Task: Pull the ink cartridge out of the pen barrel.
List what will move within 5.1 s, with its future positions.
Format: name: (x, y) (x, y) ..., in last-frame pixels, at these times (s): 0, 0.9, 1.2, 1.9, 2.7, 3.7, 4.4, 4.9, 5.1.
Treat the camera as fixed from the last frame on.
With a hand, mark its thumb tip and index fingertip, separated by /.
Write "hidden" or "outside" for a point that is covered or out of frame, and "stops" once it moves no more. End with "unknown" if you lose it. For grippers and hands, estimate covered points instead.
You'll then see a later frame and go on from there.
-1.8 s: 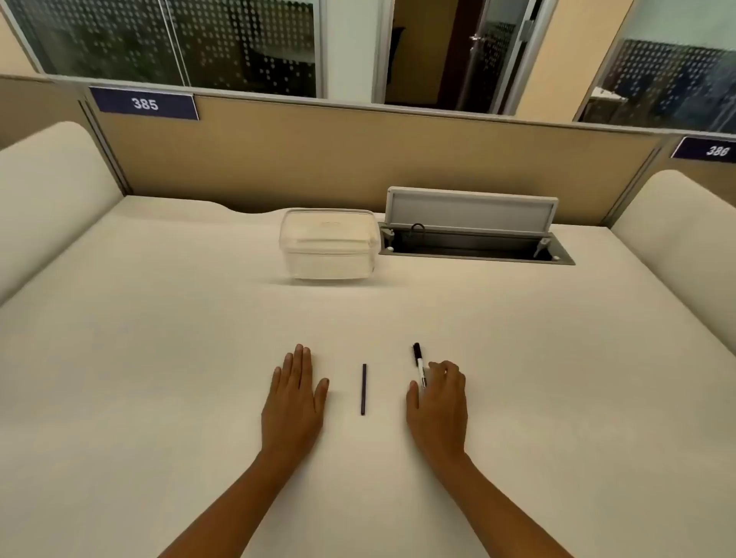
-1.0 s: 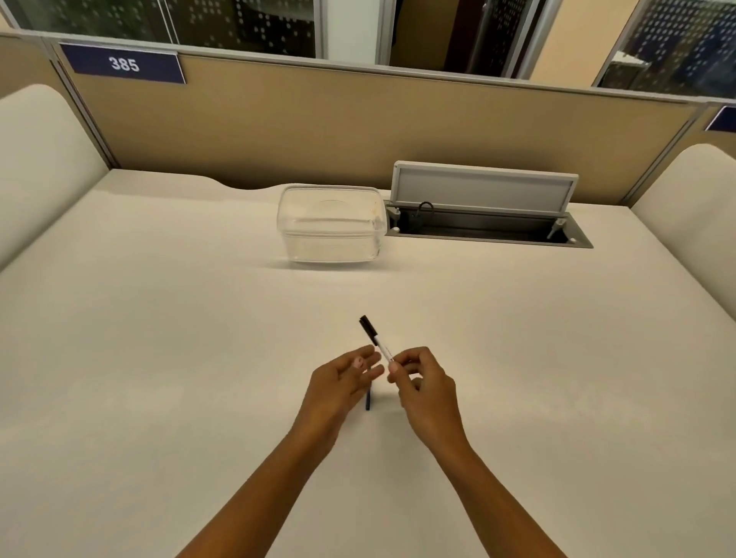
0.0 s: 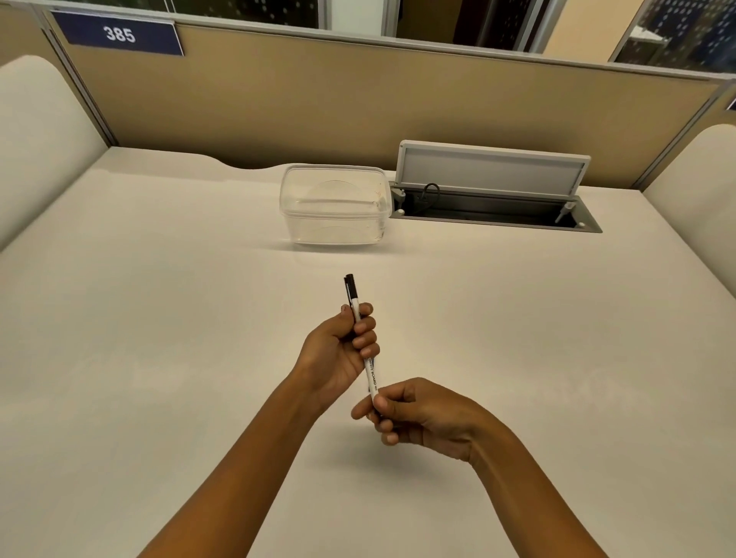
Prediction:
white pen barrel with black cap: (362, 335) (354, 318) (354, 318) (350, 315) (349, 320) (368, 303) (363, 292) (357, 305) (362, 309)
left hand: (355, 307)/(370, 312) (348, 293)/(357, 311) (356, 316)/(373, 329) (350, 311)/(368, 331) (354, 304)/(374, 325) (376, 333)/(363, 336) (370, 307)/(396, 313) (372, 324)/(384, 322) (374, 325)/(402, 331)
right hand: (368, 400)/(356, 415) (367, 381)/(360, 410) (362, 395)/(351, 420) (355, 402)/(347, 426) (358, 393)/(356, 420) (354, 380)/(366, 399) (371, 361)/(361, 387) (371, 364)/(381, 398) (367, 365)/(386, 397)

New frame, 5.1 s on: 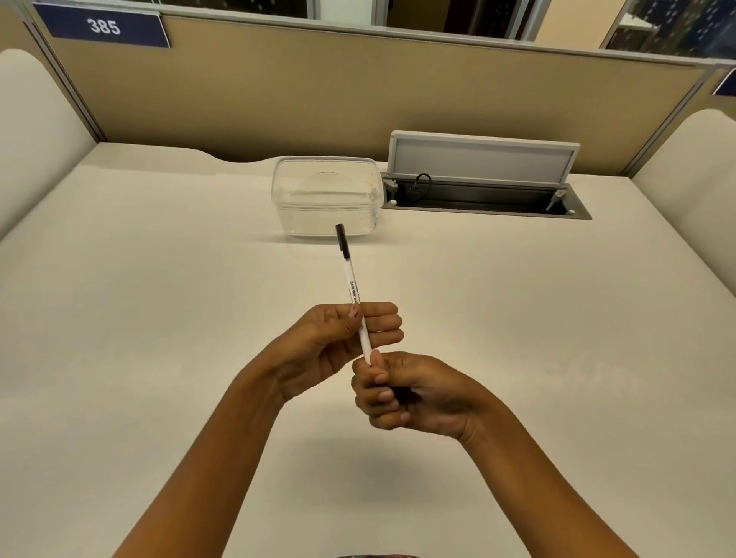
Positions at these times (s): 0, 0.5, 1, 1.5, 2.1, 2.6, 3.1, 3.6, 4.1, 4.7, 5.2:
white pen barrel with black cap: (354, 295) (337, 287) (352, 281) (339, 278) (327, 274) (331, 281) (329, 283) (333, 286) (326, 288) stops
left hand: (366, 310)/(394, 315) (359, 300)/(376, 299) (354, 314)/(360, 309) (342, 300)/(354, 301) (339, 312)/(340, 297) (343, 318)/(343, 302) (339, 320)/(342, 304) (342, 320)/(344, 306) (336, 326)/(336, 306) stops
right hand: (361, 349)/(379, 379) (376, 348)/(367, 353) (370, 355)/(378, 374) (363, 337)/(352, 365) (356, 348)/(354, 355) (355, 349)/(364, 355) (357, 351)/(372, 352) (353, 353)/(367, 351) (356, 348)/(369, 348) (352, 342)/(357, 349) (354, 344)/(355, 352)

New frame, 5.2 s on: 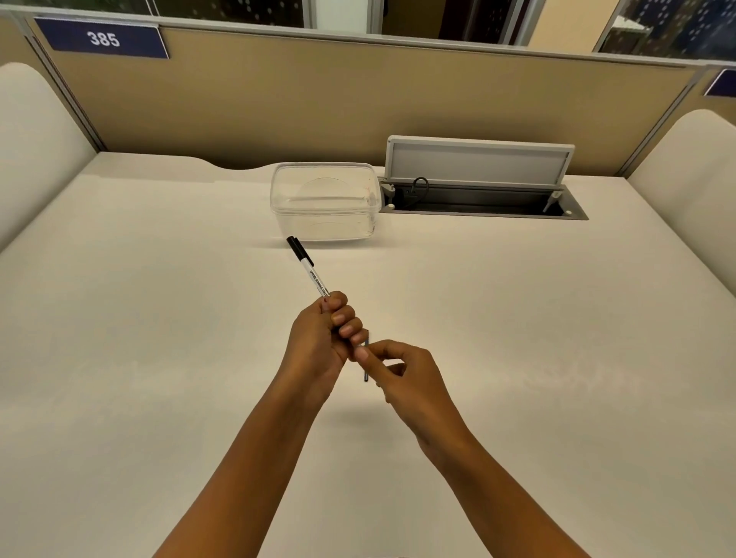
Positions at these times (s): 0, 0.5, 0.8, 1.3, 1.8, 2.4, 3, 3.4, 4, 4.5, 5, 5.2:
white pen barrel with black cap: (323, 291) (320, 287) (321, 287) (326, 286) (321, 287) (309, 280) (319, 277) (327, 280) (323, 280) (326, 271) (324, 262) (317, 262)
black pen end cap: hidden hidden (361, 351) (363, 349) (365, 347) hidden hidden (368, 340) (359, 344) (359, 349) (368, 327) (358, 329)
left hand: (335, 328)/(335, 312) (332, 319)/(334, 308) (335, 318)/(336, 309) (335, 324)/(339, 308) (333, 313)/(337, 307) (323, 313)/(325, 300) (335, 317)/(331, 297) (343, 314)/(338, 297) (333, 320)/(332, 299) (336, 304)/(336, 292) (337, 298)/(337, 283) (329, 297)/(332, 283)
right hand: (353, 347)/(355, 355) (358, 346)/(357, 352) (357, 357)/(361, 361) (358, 346)/(352, 354) (366, 347)/(375, 353) (352, 338)/(345, 345) (357, 331)/(350, 349) (360, 343)/(372, 353) (346, 354)/(358, 356) (353, 331)/(338, 353) (352, 329)/(366, 329) (347, 329)/(352, 330)

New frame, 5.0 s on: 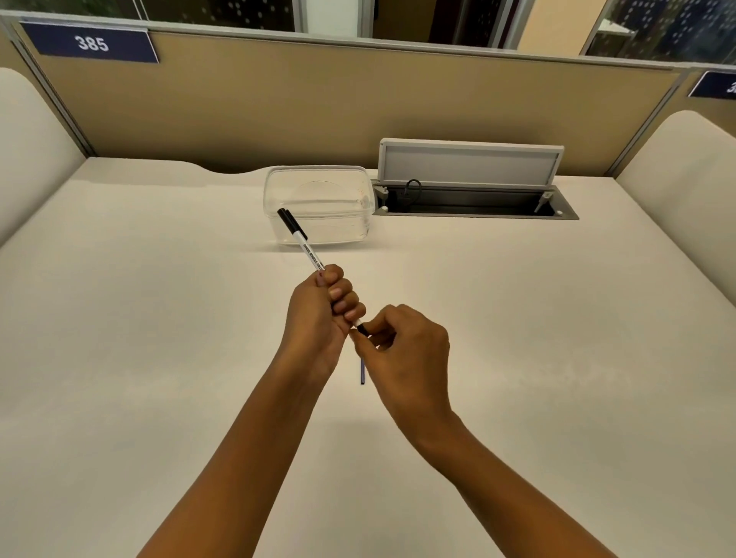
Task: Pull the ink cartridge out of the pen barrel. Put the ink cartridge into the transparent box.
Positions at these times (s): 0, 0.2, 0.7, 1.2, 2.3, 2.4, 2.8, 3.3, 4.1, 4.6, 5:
white pen barrel with black cap: (319, 266) (311, 266) (308, 272) (308, 282) (308, 274) (304, 272) (310, 278) (265, 270) (290, 307) (293, 309) (299, 304)
black pen end cap: (363, 330) (354, 332) (351, 337) (350, 342) (356, 330) (357, 331) (360, 336) (364, 341) (428, 349) (434, 363) (433, 364)
left hand: (332, 301)/(332, 286) (324, 300)/(327, 287) (321, 310)/(323, 294) (322, 317)/(320, 303) (326, 306)/(320, 289) (324, 307)/(320, 289) (328, 313)/(324, 295) (291, 304)/(278, 279) (309, 336)/(301, 317) (309, 344)/(302, 321) (312, 334)/(310, 319)
right hand: (347, 333)/(361, 332) (342, 333)/(347, 334) (332, 341)/(354, 334) (335, 347)/(353, 351) (350, 330)/(360, 331) (344, 327)/(347, 335) (347, 330)/(350, 345) (364, 344)/(375, 355) (428, 357)/(431, 353) (433, 367)/(438, 368) (409, 353)/(396, 358)

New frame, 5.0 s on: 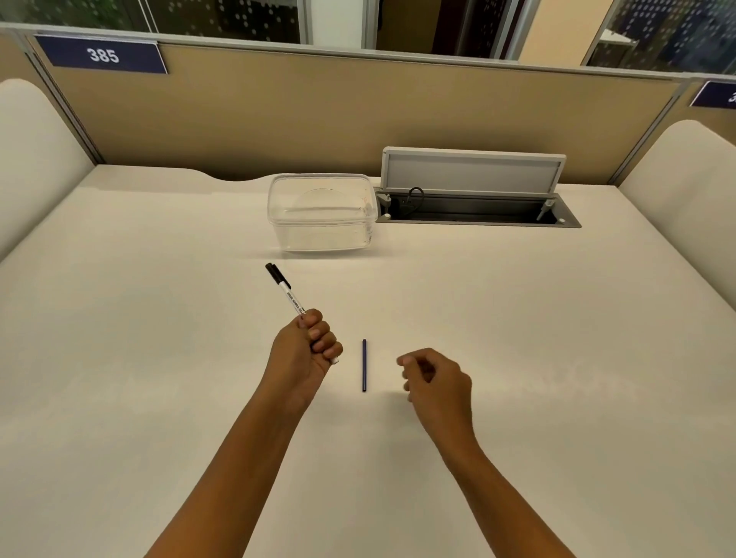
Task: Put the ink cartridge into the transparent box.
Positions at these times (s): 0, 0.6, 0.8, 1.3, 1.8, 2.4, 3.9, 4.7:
white pen barrel with black cap: (301, 311) (356, 311) (362, 315) (355, 327) (358, 325) (328, 303) (268, 314) (269, 313)
blue ink cartridge: hidden hidden hidden hidden hidden (366, 360) (342, 193) (326, 234)
left hand: (315, 341)/(313, 326) (351, 330)/(369, 347) (353, 336)/(376, 350) (350, 354)/(372, 367) (347, 355)/(368, 366) (329, 317)/(347, 334) (284, 315)/(298, 306) (284, 311)/(295, 305)
right hand: (410, 361)/(398, 365) (359, 348)/(340, 343) (364, 348)/(349, 342) (366, 359)/(345, 354) (369, 358)/(346, 353) (365, 360)/(348, 356) (352, 192)/(344, 189) (352, 189)/(345, 190)

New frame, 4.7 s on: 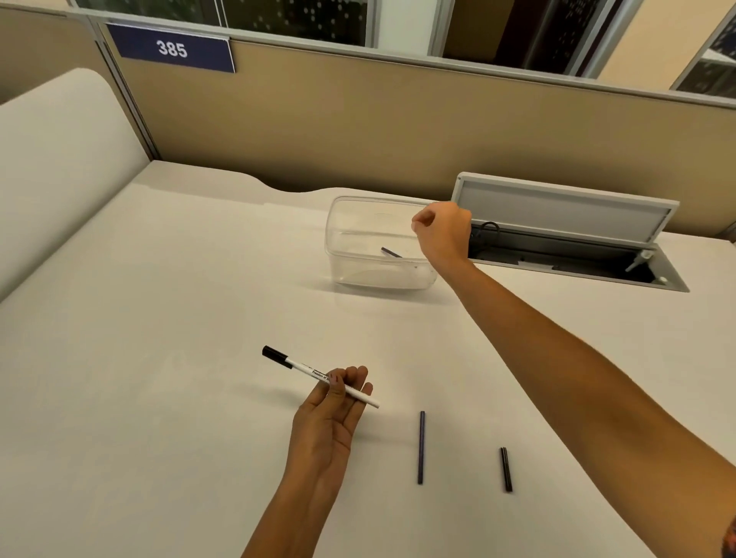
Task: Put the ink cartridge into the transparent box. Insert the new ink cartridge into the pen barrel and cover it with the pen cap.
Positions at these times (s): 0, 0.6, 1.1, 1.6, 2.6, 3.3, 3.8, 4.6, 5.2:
white pen barrel with black cap: (321, 376) (329, 398) (335, 412) (339, 421) (365, 429) (381, 444) (373, 443) stops
black pen end cap: (506, 469) (506, 469) (506, 469) (506, 469) (506, 469) (506, 469) (506, 469) (513, 467) (462, 483)
blue ink cartridge: (421, 446) (421, 446) (425, 442) (475, 448) (470, 505) hidden hidden hidden hidden
left hand: (339, 376)/(352, 370) (350, 395)/(364, 392) (357, 408)/(371, 404) (360, 412)/(374, 411) (383, 421)/(399, 422) (399, 430)/(412, 426) (390, 427)/(399, 426) (387, 423)/(397, 422) (391, 424)/(405, 427)
right hand: (424, 224)/(416, 224) (454, 411)/(457, 413) (425, 444)/(437, 450) (476, 463)/(482, 472) (459, 517)/(452, 487) (477, 491)/(481, 493) (535, 465)/(534, 458) (519, 479)/(512, 466) (469, 494)/(464, 478)

